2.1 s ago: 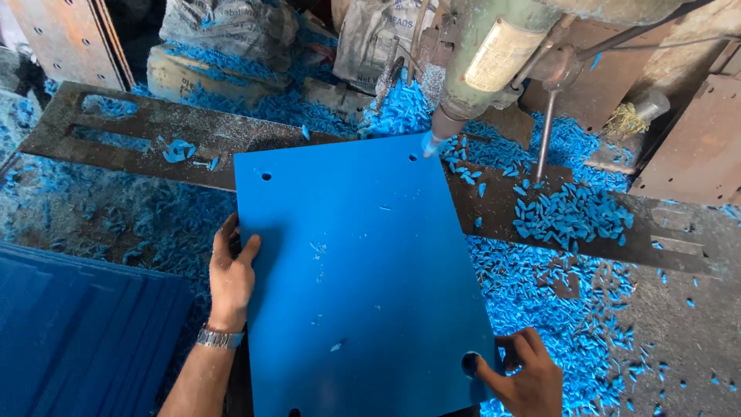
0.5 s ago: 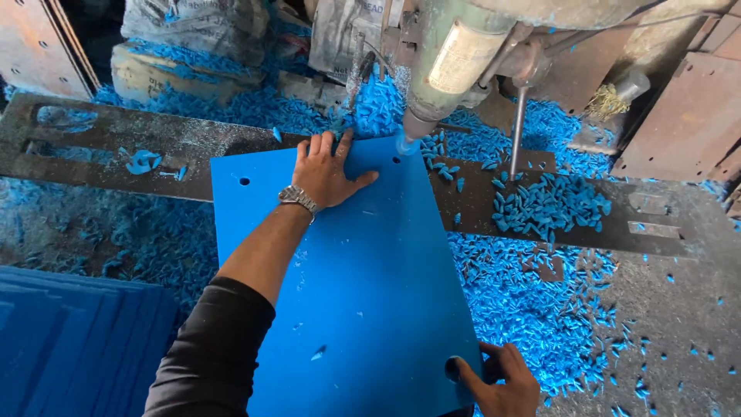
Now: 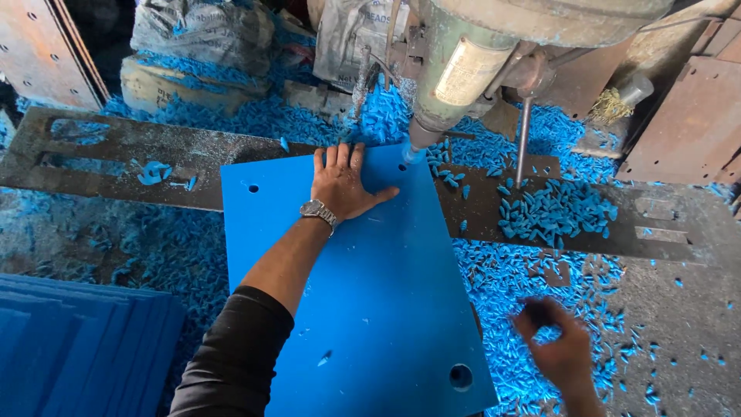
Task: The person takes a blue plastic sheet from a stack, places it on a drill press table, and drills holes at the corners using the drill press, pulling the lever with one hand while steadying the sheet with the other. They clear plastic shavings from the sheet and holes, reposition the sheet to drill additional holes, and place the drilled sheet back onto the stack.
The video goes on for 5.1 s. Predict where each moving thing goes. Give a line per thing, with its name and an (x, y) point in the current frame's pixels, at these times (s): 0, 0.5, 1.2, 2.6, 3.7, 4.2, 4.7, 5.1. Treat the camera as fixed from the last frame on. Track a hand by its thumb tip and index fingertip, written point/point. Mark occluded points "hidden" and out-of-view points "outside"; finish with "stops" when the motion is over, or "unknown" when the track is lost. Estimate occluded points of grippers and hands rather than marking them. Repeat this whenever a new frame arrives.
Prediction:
right hand: (516, 320)/(529, 301) outside (498, 200)/(498, 180) outside unknown

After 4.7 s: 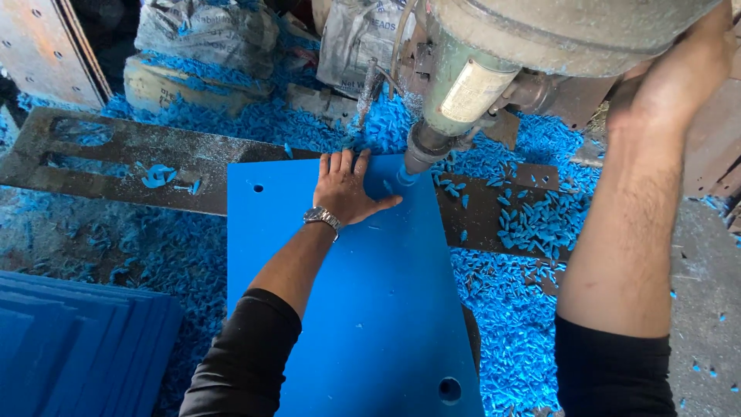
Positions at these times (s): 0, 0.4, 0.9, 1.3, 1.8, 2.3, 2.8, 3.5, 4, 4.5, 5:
right hand: outside (726, 5)/outside (714, 9)/outside (712, 24)/(686, 41) (709, 33)/(684, 37) (723, 44)/(677, 55) (719, 52)/(680, 70) (715, 64)/(677, 73) (710, 72)/(668, 82) (702, 85)/(669, 94) (694, 103)/(653, 123)

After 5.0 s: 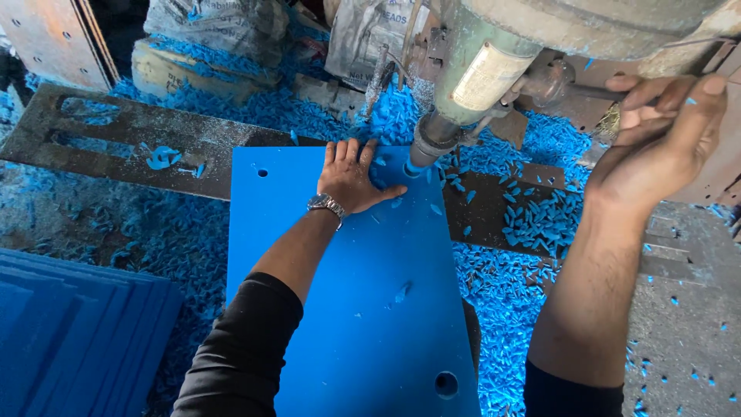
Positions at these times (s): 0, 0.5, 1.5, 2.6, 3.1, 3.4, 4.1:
right hand: (716, 92)/(671, 114) (710, 105)/(663, 126) (692, 133)/(647, 147) (675, 143)/(632, 164) (653, 150)/(627, 164) (642, 150)/(628, 156) (633, 164)/(618, 164)

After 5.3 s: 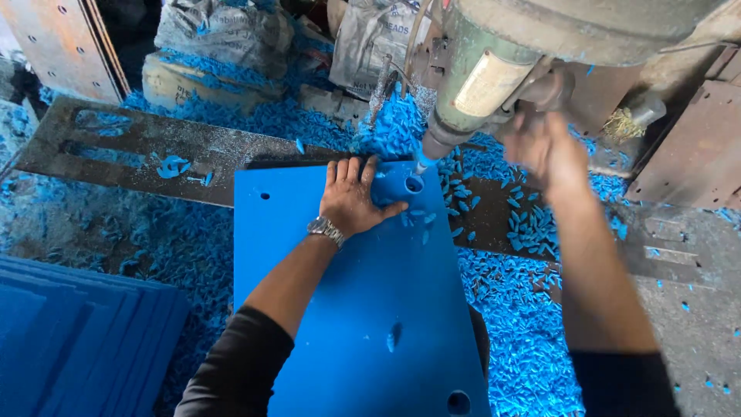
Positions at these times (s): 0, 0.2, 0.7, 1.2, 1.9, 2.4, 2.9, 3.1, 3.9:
blue plastic sheet with corner holes: (353, 307) (346, 332) (349, 355) (351, 351) (349, 352) (348, 342) (327, 348) (300, 322) (263, 309)
left hand: (405, 208)/(373, 157) (406, 241)/(377, 189) (414, 262)/(388, 210) (410, 263)/(384, 213) (411, 257)/(388, 209) (262, 323)/(223, 287) (235, 362)/(203, 328) (190, 369)/(152, 345) (134, 370)/(68, 380)
right hand: (552, 105)/(521, 115) (499, 203)/(492, 209) (431, 231)/(436, 227) (399, 224)/(401, 234) (436, 266)/(433, 244) unknown

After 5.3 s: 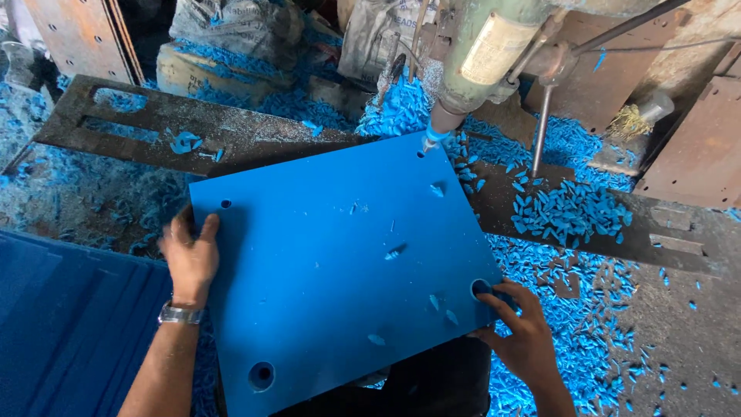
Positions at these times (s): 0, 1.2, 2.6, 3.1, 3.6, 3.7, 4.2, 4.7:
left hand: (217, 220)/(187, 203) (408, 179)/(375, 140) (414, 189)/(374, 142) stops
right hand: (472, 333)/(479, 298) outside/(716, 2) unknown

